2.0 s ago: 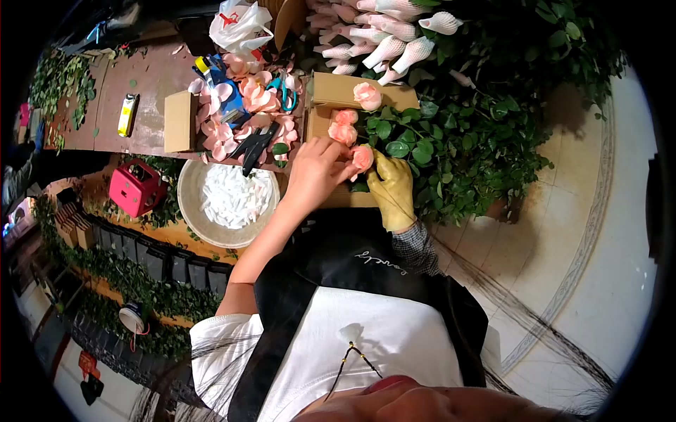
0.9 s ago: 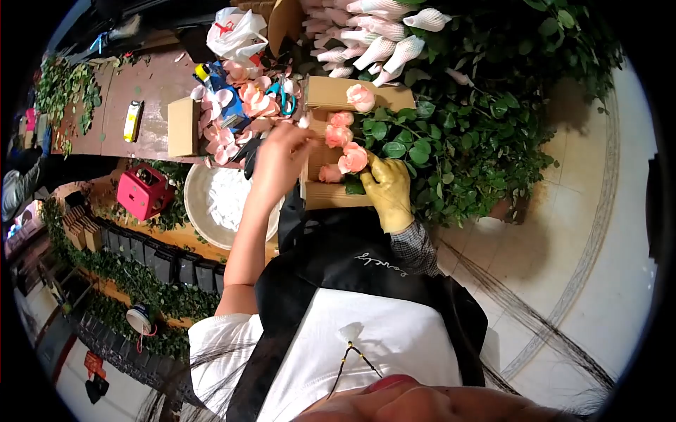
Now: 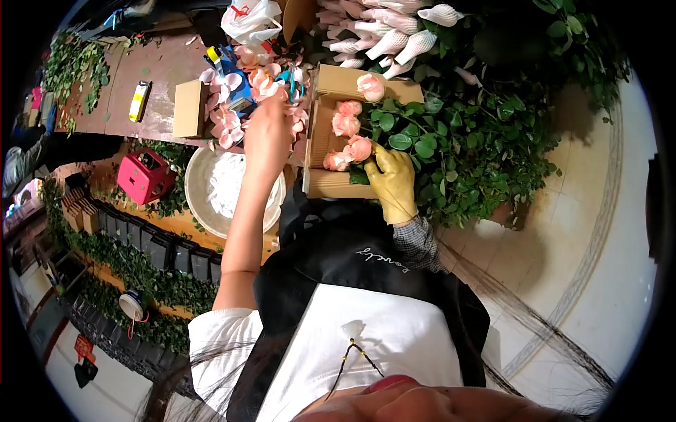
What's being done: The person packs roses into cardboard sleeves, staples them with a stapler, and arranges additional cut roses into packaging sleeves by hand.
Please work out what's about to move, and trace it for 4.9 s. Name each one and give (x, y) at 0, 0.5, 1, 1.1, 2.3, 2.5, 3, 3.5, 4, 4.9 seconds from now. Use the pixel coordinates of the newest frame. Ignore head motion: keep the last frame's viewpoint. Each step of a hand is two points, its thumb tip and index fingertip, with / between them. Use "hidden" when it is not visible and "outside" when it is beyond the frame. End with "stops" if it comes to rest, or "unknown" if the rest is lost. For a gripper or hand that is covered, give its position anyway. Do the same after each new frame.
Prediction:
pink rose: (358, 149) (362, 148) hidden hidden (342, 146) (339, 145) (337, 150) stops
pink rose: (371, 88) (371, 88) (371, 88) (371, 88) (371, 88) (371, 88) (371, 88) (371, 88) (371, 88) (357, 110)
left hand: (289, 119)/(288, 100) (356, 154)/(354, 143) (374, 145)/(368, 138) (372, 143)/(367, 138) (308, 148)/(307, 142) (340, 179)/(339, 166) (349, 173)/(345, 164) (351, 160)/(349, 155) (356, 121)/(339, 105) (346, 122)/(336, 110)
right hand: (369, 159)/(369, 142) (366, 158)/(366, 140) (367, 161)/(371, 147) (366, 158)/(371, 147) (356, 161)/(355, 143) (355, 159)/(355, 145) (371, 134)/(372, 125) (364, 119)/(369, 110) (363, 128)/(367, 123) (377, 131)/(379, 110)

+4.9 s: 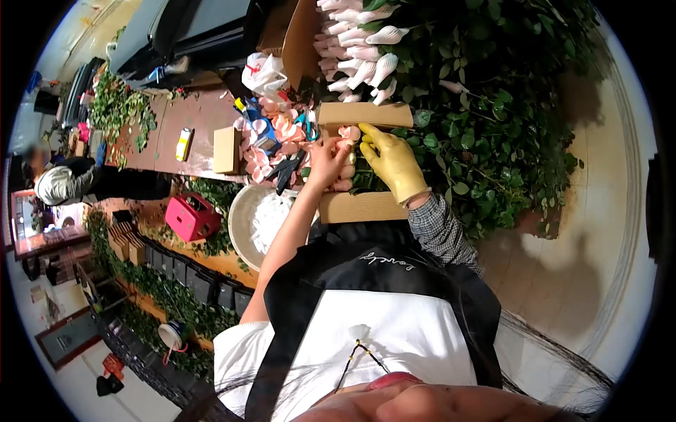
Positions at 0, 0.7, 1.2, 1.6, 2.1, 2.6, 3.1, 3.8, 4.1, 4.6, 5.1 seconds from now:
small cardboard divider sheet: (224, 150) (224, 150) (224, 150) (224, 150) (224, 150) (224, 150) (224, 150) (224, 147) (217, 145) (298, 163) (352, 155)
left hand: (349, 148)/(341, 140) (317, 147)/(318, 141) (353, 188)/(348, 177) (356, 189)/(348, 184) (314, 168)/(322, 169) (335, 176)/(330, 159) (343, 185)/(344, 173) (229, 149)/(203, 141) (231, 151)/(203, 144) (286, 161)/(291, 151) (352, 164)/(344, 136)
right hand: (363, 145)/(363, 127) (360, 157)/(361, 129) (353, 154)/(355, 128) (354, 160)/(349, 129) (353, 157)/(350, 129) (353, 156)/(350, 129) (353, 156)/(350, 128) (352, 158)/(348, 129) (351, 156)/(348, 126) (355, 157)/(352, 129) (362, 152)/(368, 136)

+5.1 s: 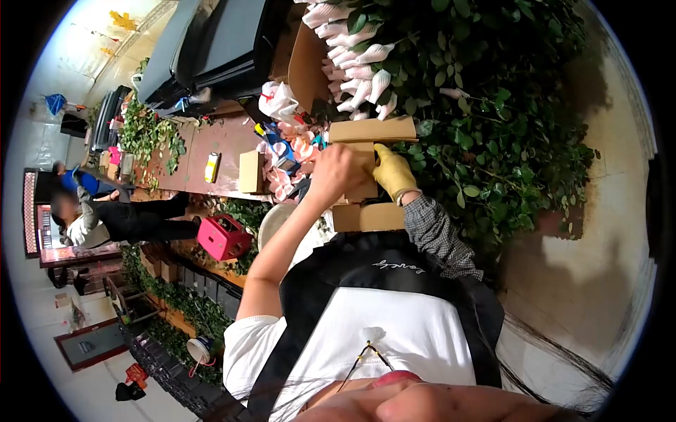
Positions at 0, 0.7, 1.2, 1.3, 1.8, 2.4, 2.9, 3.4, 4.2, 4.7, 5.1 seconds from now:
rose bundle in corrugated cardboard sleeve: (372, 177) (378, 175) (375, 168) (374, 164) (375, 167) (377, 169) (374, 175) (375, 171) (363, 170) (366, 168) (368, 168)
small cardboard divider sheet: (360, 169) (365, 174) (361, 163) (360, 168) (357, 156) (362, 154) hidden hidden hidden hidden hidden
black stapler: (302, 188) (302, 188) (302, 188) (302, 188) (302, 188) (302, 188) (302, 188) (302, 188) (303, 186) (300, 183) (333, 196)
left hand: (361, 177)/(351, 151) (370, 195)/(362, 159) (362, 181)/(361, 157) (366, 189)/(360, 157) (357, 198)/(365, 169) (357, 197)/(363, 170) (354, 200)/(361, 170) (359, 188)/(351, 166) (300, 199)/(289, 186) (295, 191)/(306, 183) (313, 211)/(309, 181)
right hand: (370, 165)/(375, 149) (385, 249)/(369, 223) (380, 183)/(382, 146) (381, 206)/(384, 194) (376, 166)/(382, 164) (368, 125)/(364, 116) (377, 149)/(377, 145) (395, 177)/(391, 162) (362, 179)/(349, 165) stops

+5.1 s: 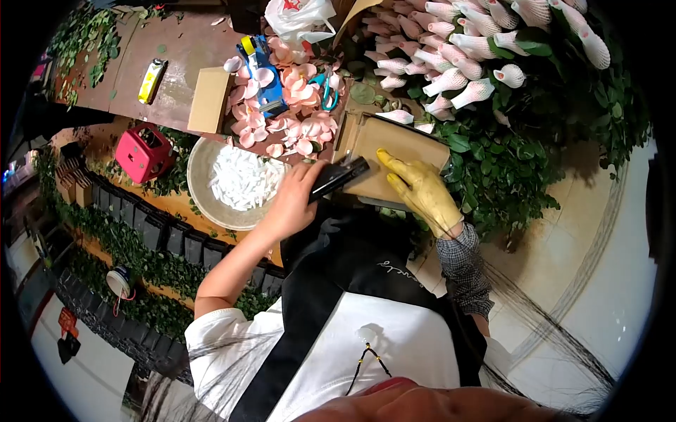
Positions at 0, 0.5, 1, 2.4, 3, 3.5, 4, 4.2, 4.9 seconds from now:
rose bundle in corrugated cardboard sleeve: (395, 161) (380, 167) (372, 165) (375, 157) (376, 148) (378, 150) (377, 149) (381, 147) (381, 152)
black stapler: (338, 178) (311, 196) (310, 191) (291, 162) (301, 167) (311, 174) (299, 141) (308, 134) (334, 129)
left hand: (309, 193)/(316, 154) (303, 219)/(299, 184) (292, 183)/(296, 171) (272, 159)/(296, 143) (276, 176)/(292, 151) (298, 183)/(315, 161) (287, 165)/(299, 146) (314, 148)/(320, 150) (345, 141)/(335, 152)

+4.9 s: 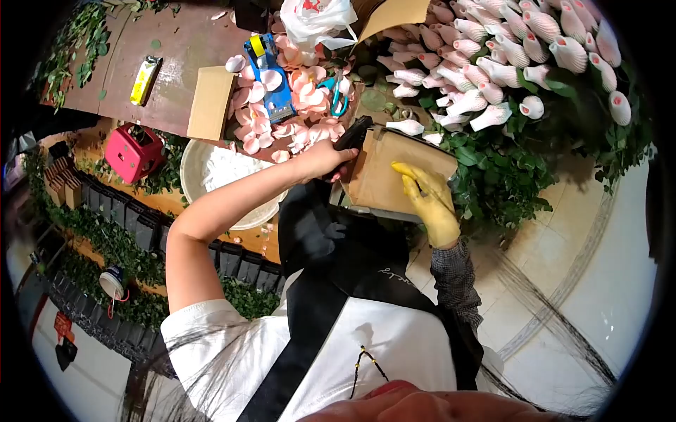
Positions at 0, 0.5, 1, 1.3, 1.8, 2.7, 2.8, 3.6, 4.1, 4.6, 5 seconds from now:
rose bundle in corrugated cardboard sleeve: (400, 171) (434, 200) (414, 181) (411, 179) (403, 171) (407, 176) (410, 180) (403, 171) stops
black stapler: (350, 141) (405, 201) (436, 215) (432, 204) (426, 196) (478, 248) (473, 244) (313, 188) (282, 153) (292, 149) (292, 149)
left hand: (358, 153)/(347, 163) (393, 256)/(399, 201) (405, 199)/(414, 192) (410, 198)/(417, 193) (409, 205)/(418, 193) (475, 210)/(470, 207) (453, 217)/(458, 217) (310, 201)/(299, 171) (251, 157)/(246, 151) (267, 158)/(264, 152) (280, 159)/(279, 154)
right hand: (407, 180)/(400, 168) (412, 253)/(397, 225) (440, 242)/(447, 240) (435, 237)/(432, 230) (427, 223)/(419, 223) (481, 269)/(478, 244) (470, 270)/(463, 245) (342, 237)/(331, 206) (269, 119)/(272, 132) (410, 166)/(402, 184) (399, 176)/(406, 197)

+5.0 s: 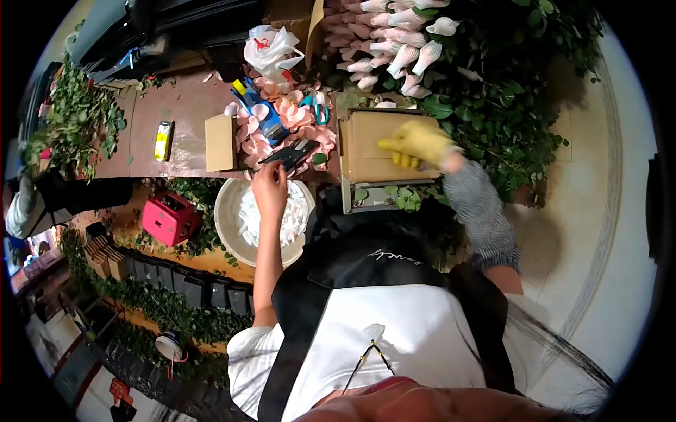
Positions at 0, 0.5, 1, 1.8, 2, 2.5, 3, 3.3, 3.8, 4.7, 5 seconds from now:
rose bundle in corrugated cardboard sleeve: (391, 148) (391, 148) (391, 148) (391, 148) (387, 144) (382, 143) (378, 143) (393, 147) (476, 178) (539, 192) (542, 200)
left hand: (281, 165)/(280, 163) (261, 157)/(260, 155) (282, 139)/(289, 145) (445, 107)/(463, 92) (435, 167)/(442, 136) (434, 166)/(435, 145) (450, 144)/(444, 127) (350, 156)/(337, 144) (511, 241)/(499, 240) (516, 206)/(519, 147) (522, 216)/(527, 154)
right hand: (381, 144)/(397, 163) (246, 111)/(249, 122) (301, 195)/(301, 197) (464, 176)/(457, 188) (444, 186)/(435, 191) (415, 180)/(413, 184) (433, 201)/(430, 196) (441, 210)/(437, 202) (474, 191)/(448, 176) (527, 224)/(518, 202) (529, 227)/(522, 205)

